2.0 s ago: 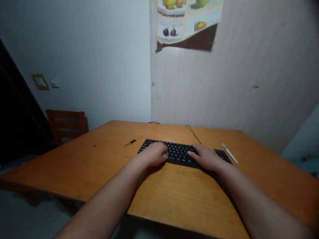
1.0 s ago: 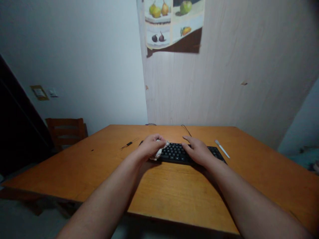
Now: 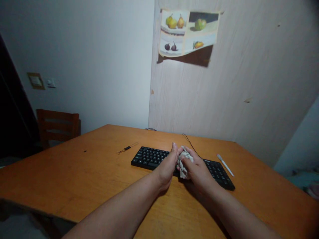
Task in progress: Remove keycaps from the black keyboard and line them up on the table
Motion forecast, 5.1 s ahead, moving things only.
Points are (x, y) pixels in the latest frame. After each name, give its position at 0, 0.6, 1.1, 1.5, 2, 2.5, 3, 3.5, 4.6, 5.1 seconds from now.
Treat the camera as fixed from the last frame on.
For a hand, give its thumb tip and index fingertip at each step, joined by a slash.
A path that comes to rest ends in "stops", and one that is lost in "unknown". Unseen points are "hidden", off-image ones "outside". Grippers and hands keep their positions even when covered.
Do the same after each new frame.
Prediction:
white crumpled wipe: (179, 164) (186, 167) (182, 170) (179, 172) (179, 172) (179, 173) (179, 173) (183, 168) (176, 173) (176, 175)
left hand: (174, 145)/(188, 150) (183, 156)/(180, 154) (163, 147)/(164, 144) (168, 155)/(166, 152) (169, 169)/(165, 151) (169, 164)/(163, 147) (165, 166)/(160, 148) (168, 163)/(163, 148) (173, 176)/(170, 153) (172, 181)/(169, 153)

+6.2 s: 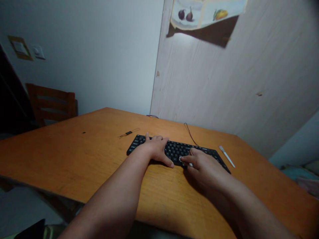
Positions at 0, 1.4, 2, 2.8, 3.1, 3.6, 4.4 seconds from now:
white crumpled wipe: (183, 161) (181, 161) (189, 163) (187, 163) (198, 158) (195, 164) (204, 159)
left hand: (172, 165)/(169, 140) (179, 168)/(175, 141) stops
right hand: (191, 166)/(183, 164) (187, 167)/(182, 166) (193, 167)/(189, 168) (193, 168)/(188, 169) (201, 164)/(194, 164) (201, 168)/(196, 169) (210, 163)/(202, 165)

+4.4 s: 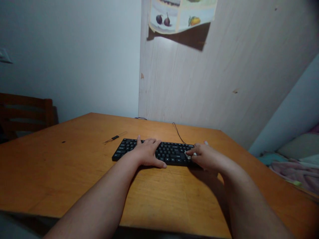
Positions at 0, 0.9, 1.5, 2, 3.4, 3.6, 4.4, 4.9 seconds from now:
white crumpled wipe: (189, 156) (191, 158) (191, 155) (190, 157) (186, 163) (189, 164) (194, 162) (194, 158)
right hand: (195, 159)/(188, 162) (196, 160)/(191, 162) (195, 158)/(189, 157) (195, 160)/(189, 160) (193, 167)/(186, 165) (195, 168)/(189, 168) (200, 165)/(195, 166) (198, 160)/(193, 161)

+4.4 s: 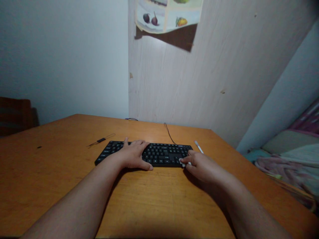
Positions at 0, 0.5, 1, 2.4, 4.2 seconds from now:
white crumpled wipe: (183, 163) (182, 159) (196, 147) (191, 148) (173, 145)
black keyboard: (148, 154) (148, 154) (148, 154) (140, 159) (120, 154)
left hand: (151, 169)/(150, 144) (151, 169)/(151, 144) (156, 170)/(152, 143) (164, 176)/(163, 144) (152, 172)/(150, 146)
right hand: (188, 166)/(183, 167) (186, 161)/(182, 162) (194, 149)/(190, 149) (189, 147)/(189, 152) (175, 146)/(170, 146)

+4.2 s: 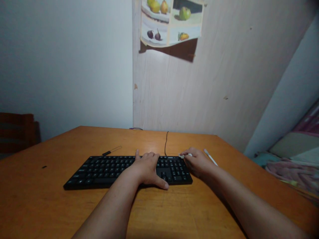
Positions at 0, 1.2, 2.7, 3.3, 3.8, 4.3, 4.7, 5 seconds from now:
white crumpled wipe: (184, 155) (184, 162) (180, 160) (180, 161) (179, 159) (176, 162) (176, 162) (176, 159)
right hand: (186, 157)/(181, 157) (190, 164)/(184, 165) (187, 164)/(180, 163) (187, 164)/(180, 163) (187, 163)/(179, 161) (183, 165)/(176, 164) (183, 165)/(176, 164) (184, 164)/(175, 160)

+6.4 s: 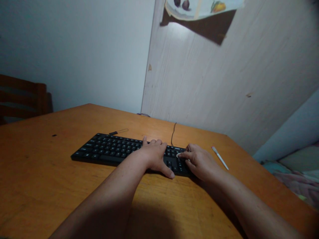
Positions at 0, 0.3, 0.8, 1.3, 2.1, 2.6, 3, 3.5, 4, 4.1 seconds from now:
white crumpled wipe: (178, 155) (178, 154) (184, 157) (183, 155) (185, 161) (179, 160) (180, 160) (179, 163) (184, 161) (187, 160)
right hand: (188, 160)/(179, 158) (188, 160)/(179, 157) (190, 160)/(184, 160) (190, 159)/(183, 158) (192, 165)/(185, 166) (187, 166)/(179, 162) (187, 166)/(180, 165) (188, 169)/(180, 169) (192, 166)/(184, 165) (194, 166)/(186, 166)

